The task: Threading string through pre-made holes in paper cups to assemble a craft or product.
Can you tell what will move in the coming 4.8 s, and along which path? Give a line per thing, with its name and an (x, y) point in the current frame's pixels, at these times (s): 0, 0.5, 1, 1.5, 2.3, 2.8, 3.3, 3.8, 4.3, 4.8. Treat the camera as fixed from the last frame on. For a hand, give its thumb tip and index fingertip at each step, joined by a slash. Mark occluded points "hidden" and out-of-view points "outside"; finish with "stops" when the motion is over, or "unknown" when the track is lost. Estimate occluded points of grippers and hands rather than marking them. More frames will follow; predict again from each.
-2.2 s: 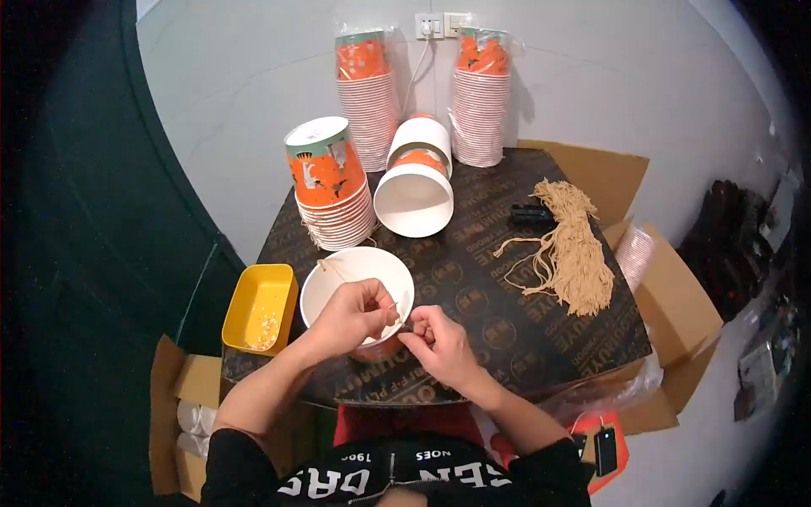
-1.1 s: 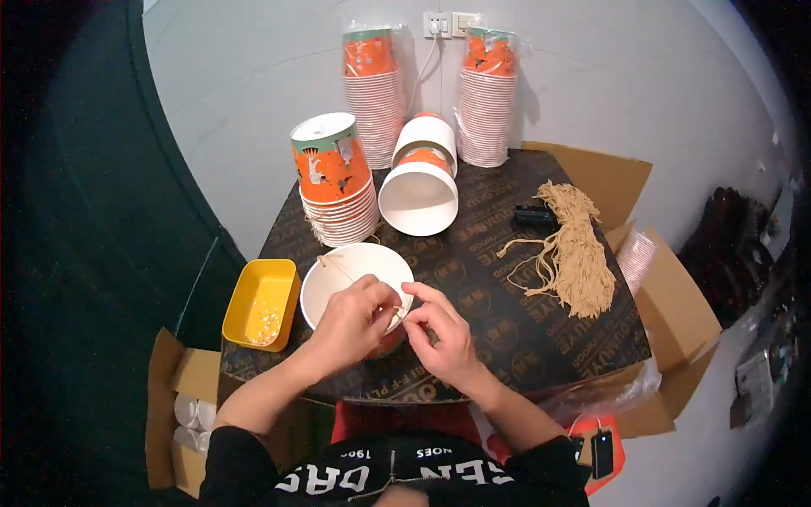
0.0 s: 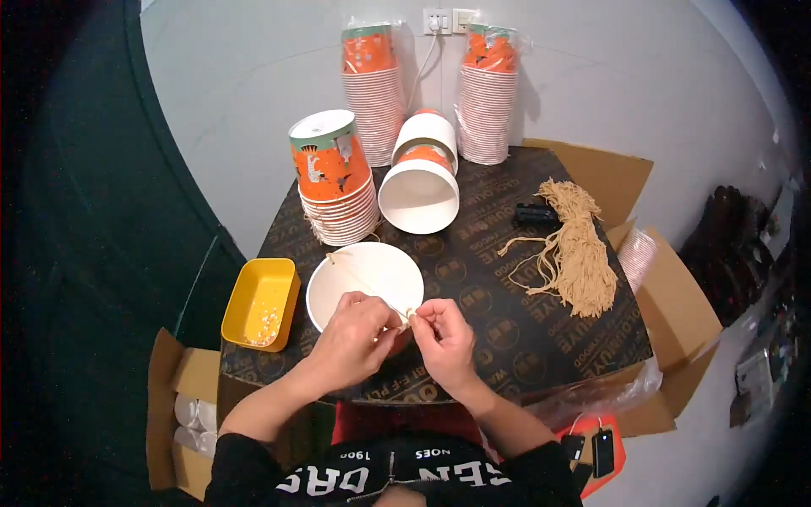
orange paper cup with white interior: (365, 293) (365, 292) (368, 291) (369, 290) (368, 290) (369, 291) (369, 292) (373, 295) (294, 244) (228, 125)
piece of tan string: (399, 313) (398, 318) (402, 322) (403, 321) (403, 321) (420, 316) (423, 307) (409, 304) (306, 336) (256, 189)
left hand: (393, 335)/(389, 328) (397, 330)/(392, 325) (394, 323)/(391, 316) (386, 327)/(403, 316) (401, 332)/(401, 322) (386, 328)/(387, 327) (377, 336)/(376, 334) (326, 307)/(320, 328) (235, 239)/(230, 246) (245, 117)/(241, 116)
right hand: (414, 316)/(418, 311) (410, 328)/(411, 320) (411, 326)/(410, 322) (414, 321)/(409, 323) (412, 324)/(408, 325) (432, 313)/(434, 318) (439, 310)/(443, 316) (428, 324)/(428, 326) (509, 311)/(506, 297) (508, 317)/(504, 313)

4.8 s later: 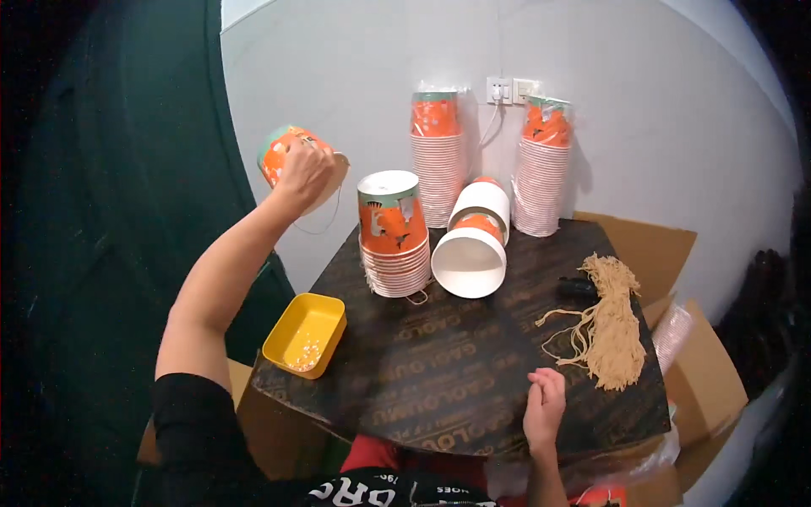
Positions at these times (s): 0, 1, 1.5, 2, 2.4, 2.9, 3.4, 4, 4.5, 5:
orange paper cup with white interior: (300, 166) (383, 185) (390, 208) stops
orange paper cup with white interior: (469, 262) (469, 262) (472, 262) (468, 270) (467, 308) (455, 319) (444, 334) (400, 348) stops
short stack of nested orange paper cups: (478, 224) (478, 224) (482, 226) (489, 238) (493, 261) (454, 267) (444, 268) (543, 292) stops
piece of tan string: (319, 231) (415, 266) hidden hidden hidden hidden hidden hidden hidden hidden
piece of tan string: hidden hidden hidden hidden hidden hidden hidden hidden (564, 333) (537, 358)
left hand: (317, 163)/(314, 161) (405, 228)/(398, 225) (457, 242)/(462, 236) (456, 243)/(457, 239) (450, 276)/(446, 274) (418, 296)/(425, 294) (402, 318)/(419, 304) (352, 341)/(352, 348) (340, 349)/(347, 357) (347, 391)/(349, 403)
right hand: (535, 384)/(532, 379) (515, 390)/(510, 387) (505, 378)/(502, 374) (501, 381)/(497, 379) (504, 381)/(500, 379) (499, 376)/(509, 345) (477, 349)/(493, 323) (498, 360)/(498, 353) (557, 352)/(562, 351) (484, 404)/(486, 403)

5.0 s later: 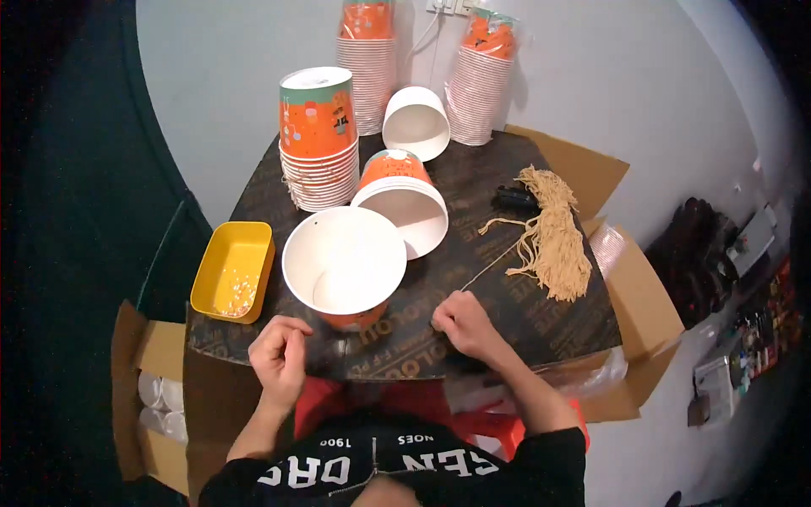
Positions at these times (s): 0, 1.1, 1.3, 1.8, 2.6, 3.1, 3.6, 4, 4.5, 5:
piece of tan string: (487, 269) (468, 291) (461, 304) (454, 323) (463, 312) (457, 315) (457, 314) (457, 316) (454, 319) (452, 321)
left hand: (295, 331)/(300, 344) (370, 346)/(365, 369) (385, 348)/(377, 372) (366, 357)/(362, 363) (321, 341)/(323, 353) (320, 343)/(319, 354) (323, 344)/(323, 356) (325, 345)/(325, 356) (354, 287)/(370, 266) (371, 306)/(380, 302)
right hand: (437, 321)/(439, 320) (403, 345)/(407, 342) (399, 356)/(402, 350) (387, 359)/(392, 357) (406, 327)/(411, 330) (387, 320)/(396, 324) (387, 315)/(394, 322) (387, 313)/(394, 318) (384, 307)/(390, 312) (381, 308)/(387, 312)

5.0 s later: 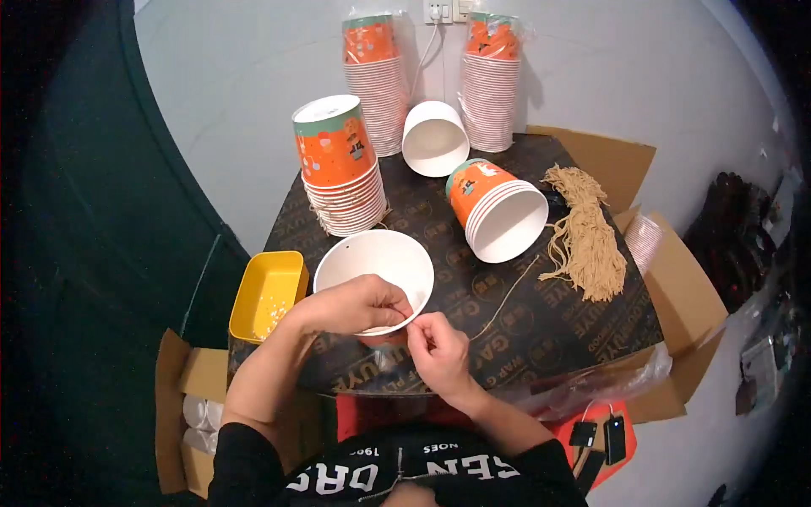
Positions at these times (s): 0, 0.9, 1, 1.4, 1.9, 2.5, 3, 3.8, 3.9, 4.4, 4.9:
piece of tan string: (482, 332) (478, 331) (475, 333) (456, 324) (439, 308) (433, 296) stops
left hand: (400, 323)/(409, 319) (391, 280)/(388, 295) (395, 280)/(395, 294) (406, 307)/(408, 302) (418, 318)/(413, 316) (422, 312)/(415, 312) (417, 308)/(413, 302) (412, 308)/(410, 299) (413, 308)/(410, 300) (422, 307)/(412, 302) (414, 301)/(409, 305)
right hand: (411, 324)/(417, 328) (413, 325)/(414, 323) (413, 325)/(414, 323) (432, 319)/(434, 319) (431, 307)/(427, 310) (433, 304)/(431, 292) (425, 316)/(427, 310) (432, 301)/(429, 291) (432, 300)/(428, 292) (435, 302)/(422, 306) (427, 316)/(430, 311)

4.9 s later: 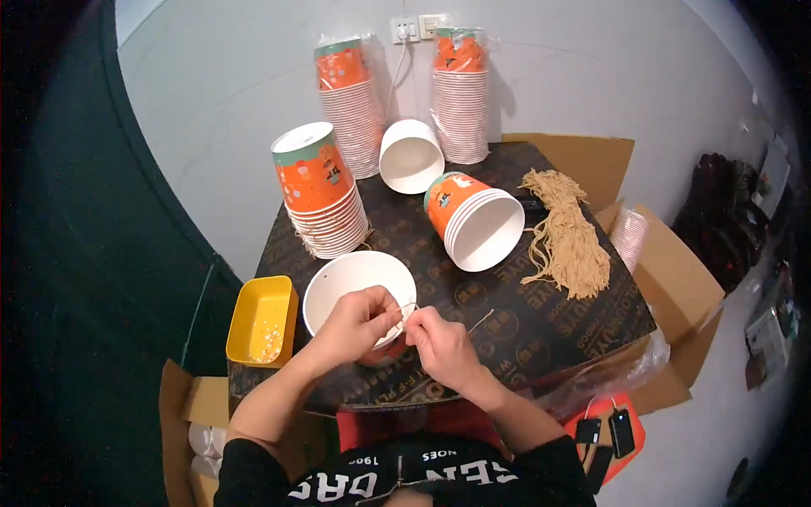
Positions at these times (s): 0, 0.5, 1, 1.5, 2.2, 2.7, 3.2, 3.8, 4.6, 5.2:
orange paper cup with white interior: (360, 302) (359, 301) (357, 301) (357, 300) (361, 301) (363, 300) (364, 300) (363, 300) (386, 346) (349, 299)
piece of tan string: (411, 313) (410, 322) (407, 321) (403, 323) (400, 319) (400, 320) (405, 318) (447, 327) (441, 316) (419, 305)
left hand: (396, 315)/(392, 319) (385, 305)/(379, 307) (384, 319)/(380, 316) (387, 333)/(387, 329) (390, 318)/(388, 314) (389, 327)/(395, 316) (389, 324)/(388, 323) (380, 328)/(380, 330) (327, 386)/(342, 379) (370, 344)/(368, 333)
right hand: (410, 328)/(413, 323) (415, 338)/(416, 336) (414, 320)/(413, 323) (404, 309)/(405, 312) (403, 324)/(404, 321) (405, 318)/(400, 323) (414, 318)/(411, 313) (464, 317)/(462, 315) (438, 314)/(438, 321) (463, 325)/(453, 325)

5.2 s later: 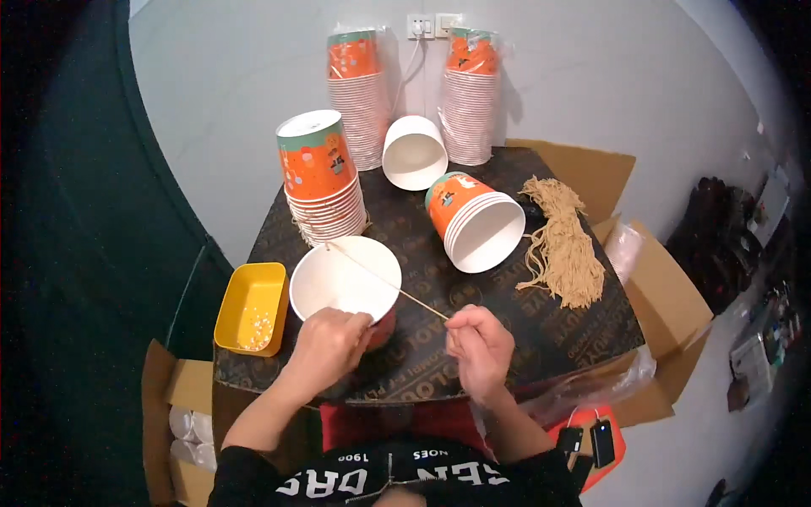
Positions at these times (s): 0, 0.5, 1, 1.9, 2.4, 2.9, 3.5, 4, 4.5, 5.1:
orange paper cup with white interior: (346, 290) (361, 281) stops
piece of tan string: (418, 302) (427, 289) (425, 287) (418, 277) stops
left hand: (365, 337)/(363, 326) (423, 366)/(413, 348) (421, 371)/(419, 370) (420, 364)/(418, 367) (417, 366)/(414, 368) stops
right hand: (461, 325)/(451, 323) (475, 304)/(465, 310) (448, 330)/(442, 328) (417, 351)/(414, 348) (415, 354)/(411, 352) stops

